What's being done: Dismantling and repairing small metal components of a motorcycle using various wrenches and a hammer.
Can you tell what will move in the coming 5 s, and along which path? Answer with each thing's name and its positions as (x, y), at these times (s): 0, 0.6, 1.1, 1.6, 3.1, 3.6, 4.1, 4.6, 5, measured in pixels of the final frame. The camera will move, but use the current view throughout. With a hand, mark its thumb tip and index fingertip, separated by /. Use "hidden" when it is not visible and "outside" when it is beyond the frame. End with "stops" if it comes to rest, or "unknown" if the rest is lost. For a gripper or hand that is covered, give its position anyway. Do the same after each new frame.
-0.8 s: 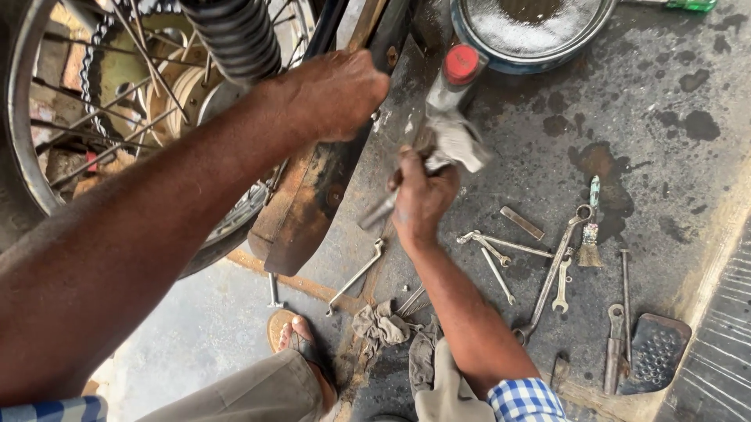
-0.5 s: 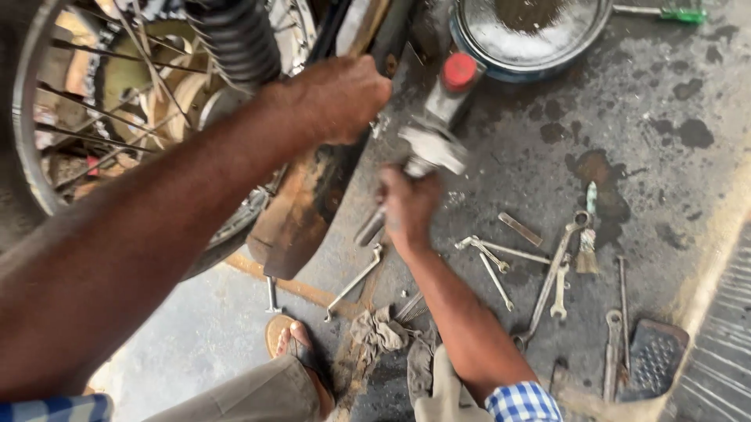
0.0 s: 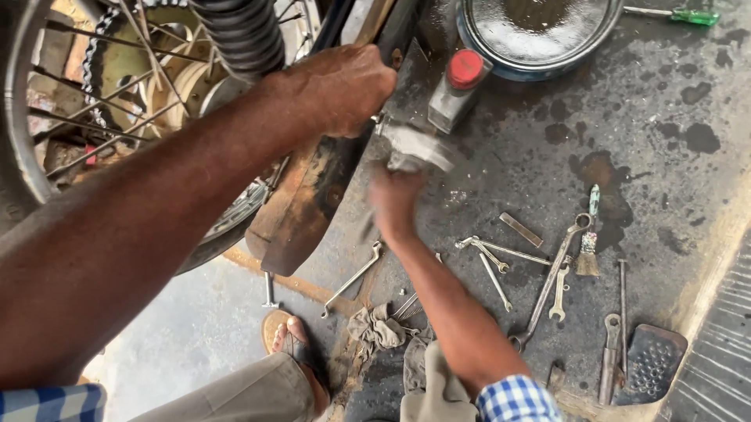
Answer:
steel hammer: (400, 169) (400, 171) (400, 164) (393, 167) (473, 266) (501, 324) (513, 343) stops
small metal fitting with bolt: (377, 118) (378, 125) (373, 121) (376, 118) hidden (454, 160) (493, 224) (496, 229) (502, 237)
left hand: (345, 110)/(346, 104) (345, 112)/(350, 105) (342, 115)/(345, 104) (348, 113)/(353, 104) (354, 123)/(360, 124) (450, 178)/(466, 170) (471, 226)/(505, 231) (477, 228)/(511, 239) (484, 242)/(511, 256)
right hand: (394, 164)/(395, 164) (397, 163)/(406, 161) (385, 161)/(388, 162) (376, 163)/(379, 165) (458, 260)/(471, 247) (488, 307)/(495, 316) (540, 266)/(552, 207) (502, 259)/(500, 207) (510, 259)/(508, 223)

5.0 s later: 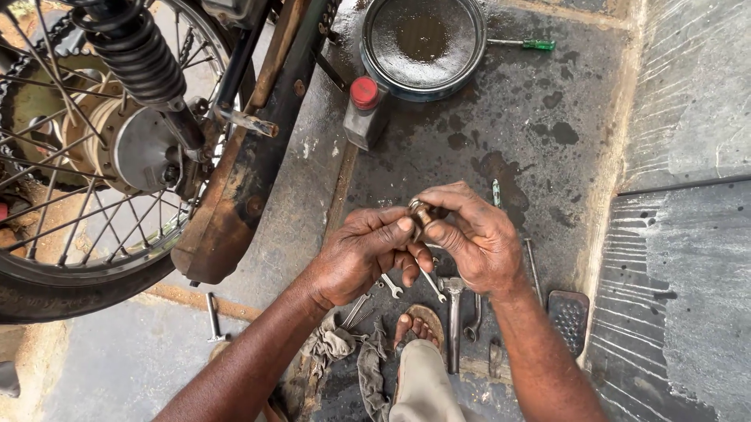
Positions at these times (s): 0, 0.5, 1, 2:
steel hammer: (454, 316) (454, 316) (454, 316) (446, 286)
small metal fitting with bolt: (420, 216) (429, 224) (410, 242) (395, 251)
left hand: (406, 222)/(431, 231) (425, 239)/(432, 217) (415, 251)/(417, 237) (393, 259)/(392, 246)
right hand: (428, 232)/(423, 204) (443, 238)/(435, 213) (465, 294)/(475, 293) (443, 304)/(458, 291)

